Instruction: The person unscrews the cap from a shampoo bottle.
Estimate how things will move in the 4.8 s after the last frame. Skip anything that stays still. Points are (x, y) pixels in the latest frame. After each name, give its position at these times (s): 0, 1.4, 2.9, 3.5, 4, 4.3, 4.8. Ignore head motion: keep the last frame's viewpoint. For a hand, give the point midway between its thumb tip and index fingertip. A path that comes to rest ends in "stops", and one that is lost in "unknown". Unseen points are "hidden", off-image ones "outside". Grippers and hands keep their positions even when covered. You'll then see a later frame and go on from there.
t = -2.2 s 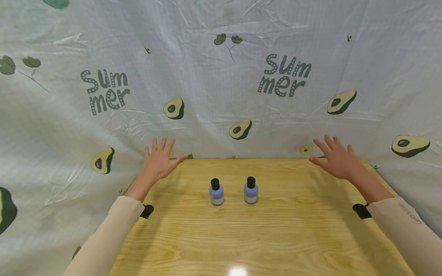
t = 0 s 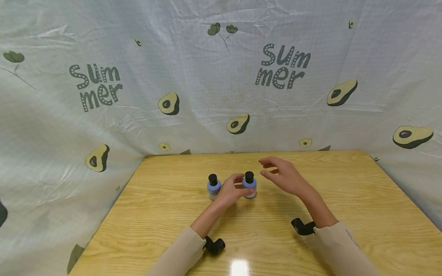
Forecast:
blue shampoo bottle with black cap: (249, 187) (248, 199) (247, 204) stops
left hand: (245, 181) (249, 196) (251, 203) stops
right hand: (257, 166) (253, 179) (249, 195) stops

